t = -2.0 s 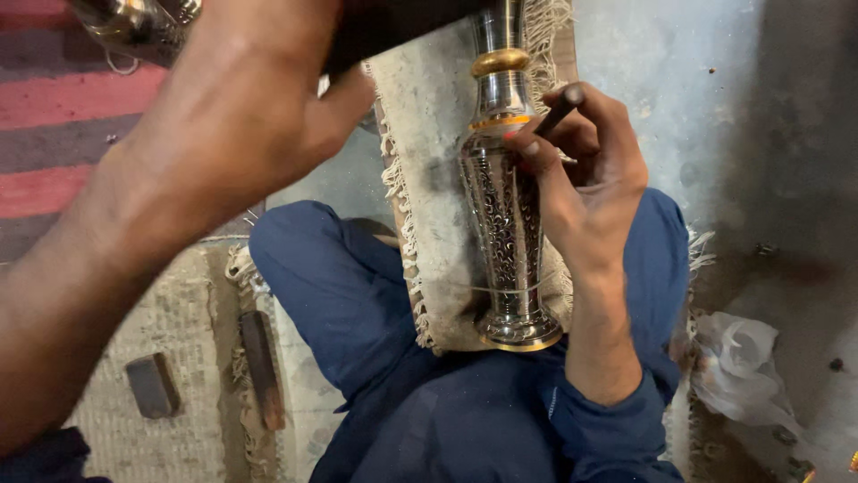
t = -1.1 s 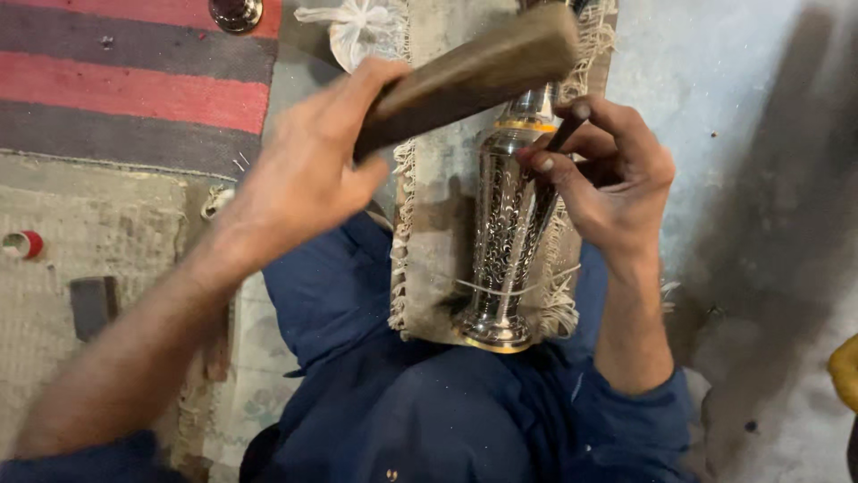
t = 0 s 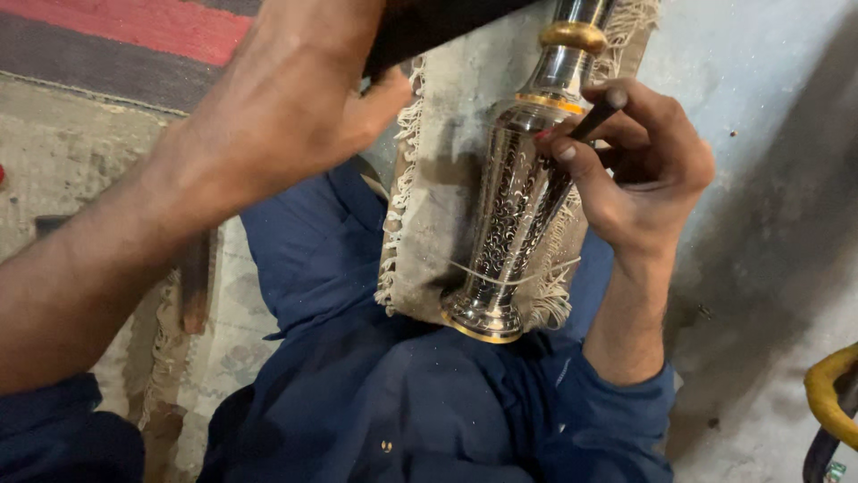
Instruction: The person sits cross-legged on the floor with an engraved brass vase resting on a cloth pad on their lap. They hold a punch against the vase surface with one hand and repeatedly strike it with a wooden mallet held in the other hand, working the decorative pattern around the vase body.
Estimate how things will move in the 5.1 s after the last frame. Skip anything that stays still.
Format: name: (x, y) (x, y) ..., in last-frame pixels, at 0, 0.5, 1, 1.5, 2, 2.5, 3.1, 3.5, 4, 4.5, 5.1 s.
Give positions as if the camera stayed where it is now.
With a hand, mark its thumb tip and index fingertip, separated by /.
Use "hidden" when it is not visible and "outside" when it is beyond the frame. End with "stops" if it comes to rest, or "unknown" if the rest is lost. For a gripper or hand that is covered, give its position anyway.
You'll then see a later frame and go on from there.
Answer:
wooden mallet bar: (422, 24) (488, 30) (449, 37) (455, 16) (353, 53) (375, 46) (426, 38) (416, 29) (438, 58) (427, 65) (344, 2)
dark metal punch: (587, 125) (584, 128) (576, 133) (578, 120) (565, 111) (565, 116) (564, 121) (560, 126) (562, 124) (559, 127) (544, 119)
left hand: (388, 57)/(411, 19) (380, 48)/outside (383, 52)/(422, 4) (396, 20)/outside (415, 152)/(410, 54) (384, 127)/(368, 28) (355, 93)/(439, 21) (363, 90)/outside (341, 67)/outside (354, 49)/outside (371, 69)/outside
right hand: (565, 135)/(603, 93) (564, 141)/(592, 98) (562, 144)/(586, 105) (560, 138)/(591, 97) (559, 136)/(570, 81) (554, 137)/(575, 85) (548, 140)/(565, 81) (548, 150)/(558, 88) (550, 150)/(551, 97) (554, 146)/(551, 95) (555, 142)/(556, 96)

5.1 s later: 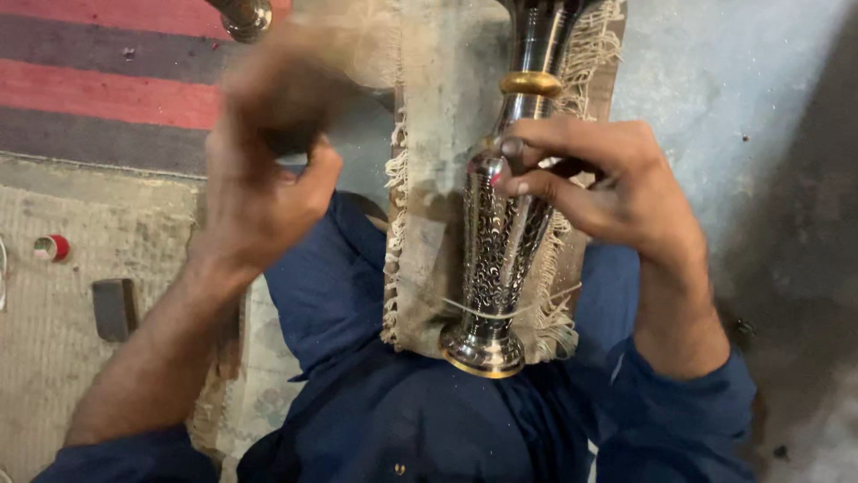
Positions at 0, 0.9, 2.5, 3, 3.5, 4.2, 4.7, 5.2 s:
wooden mallet bar: (308, 87) (366, 224) hidden hidden hidden (444, 105) (452, 116) (462, 129)
dark metal punch: (513, 161) (687, 202) (571, 173) (562, 176) (563, 176) (568, 176) (585, 172) (589, 185)
left hand: (344, 137)/(355, 43) (515, 388)/(537, 380) unknown
right hand: (528, 180)/(519, 139) (674, 208)/(711, 183) (549, 171)/(599, 156) (541, 171)/(586, 160) (546, 175)/(585, 160) (551, 174)/(595, 158) (560, 172)/(606, 161) (563, 181)/(608, 161)

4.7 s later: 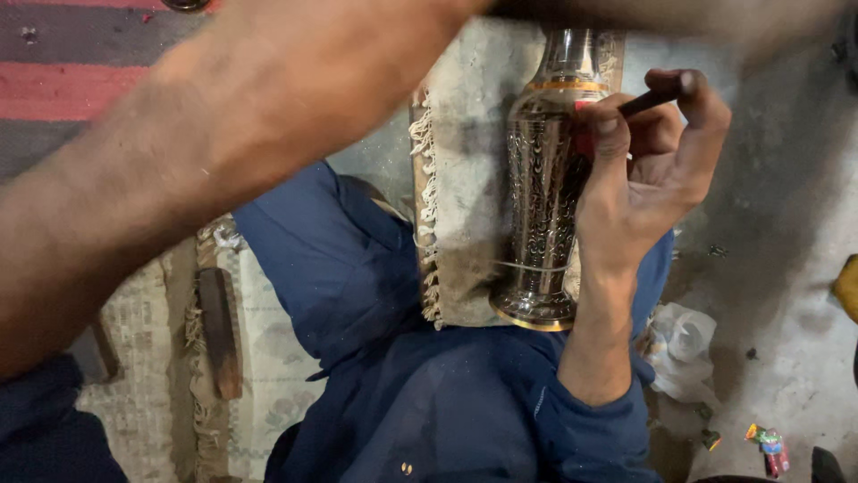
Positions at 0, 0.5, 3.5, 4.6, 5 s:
wooden mallet bar: (556, 39) (577, 49) (518, 35) (512, 40) (502, 65)
dark metal punch: (639, 103) (651, 114) (640, 118) (639, 129) (620, 135)
right hand: (611, 108)/(664, 88) (626, 113)/(669, 87) (614, 122)/(670, 104) (621, 130)/(677, 100) (590, 135)/(650, 122)

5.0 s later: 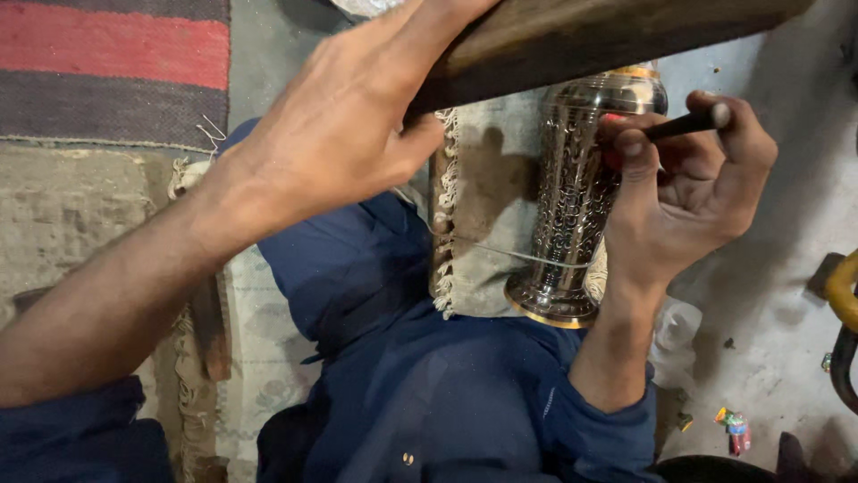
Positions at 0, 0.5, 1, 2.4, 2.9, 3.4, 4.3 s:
wooden mallet bar: (576, 43) (586, 48) (542, 55) hidden (521, 25) (519, 52) hidden
dark metal punch: (670, 129) (662, 130) (653, 132) (649, 130) (669, 127) (789, 138) hidden
left hand: (436, 111)/outside (436, 43)/(538, 1) (442, 52)/(503, 12) unknown
right hand: (636, 126)/(706, 117) (632, 122)/(696, 119) (626, 124)/(685, 119) (634, 126)/(684, 111) (638, 123)/(704, 108) (761, 137)/(810, 109) (575, 376)/(577, 398)

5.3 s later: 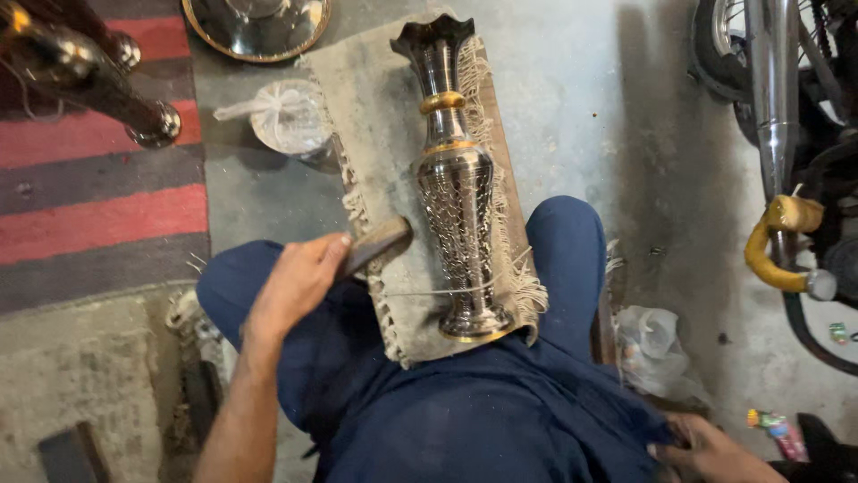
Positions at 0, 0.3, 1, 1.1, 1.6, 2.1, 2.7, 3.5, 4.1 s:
wooden mallet bar: (359, 255) (322, 277) (322, 277) (322, 277) (294, 226) (383, 160) (371, 172) (386, 117) (364, 156)
dark metal punch: hidden (697, 350) (494, 112) (475, 118) (468, 139) (463, 139) stops
left hand: (344, 237)/(346, 237) (426, 320)/(438, 291) (409, 313)/(405, 255) (346, 299)/(317, 235) (373, 254)/(339, 222) (360, 219)/(343, 153) (340, 191)/(371, 112) (333, 175)/(363, 99) (316, 188)/(351, 105)
right hand: (632, 450)/(621, 417) (667, 346)/(686, 344) (490, 133)/(483, 104) (474, 139)/(467, 109) (465, 152)/(460, 122) (463, 159)/(455, 115) (461, 155)/(454, 118) (461, 159)/(449, 129) (462, 156)/(454, 123)

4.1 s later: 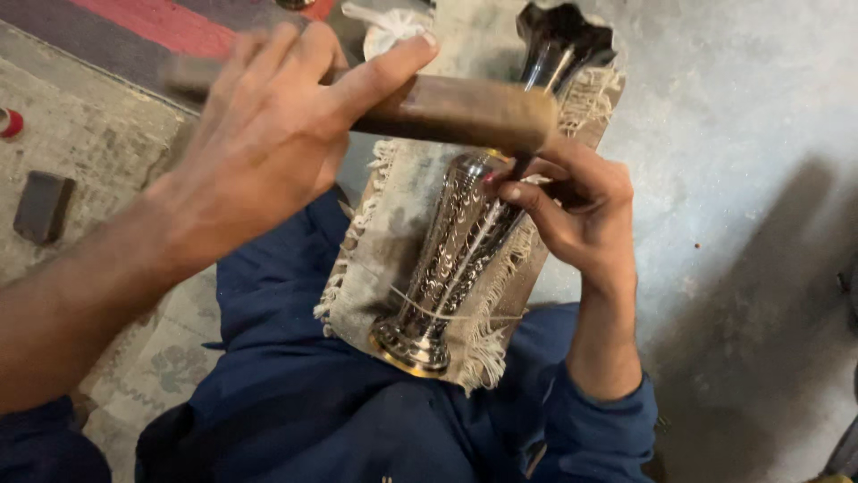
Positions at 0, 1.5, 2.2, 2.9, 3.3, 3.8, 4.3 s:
wooden mallet bar: (389, 103) (386, 56) (415, 57) (388, 85) (377, 78) (370, 87) (336, 120)
left hand: (336, 109)/(408, 39) (348, 121)/(387, 18) (349, 106)/(395, 47) (353, 89)/(383, 30) (339, 90)/(389, 22) (320, 82)/(386, 41) (376, 206)/(380, 137)
right hand: (510, 183)/(523, 142) (509, 189)/(536, 151) (503, 188)/(527, 147) (503, 190)/(523, 138) (511, 187)/(534, 140) (516, 176)/(536, 136) (502, 199)/(521, 149)

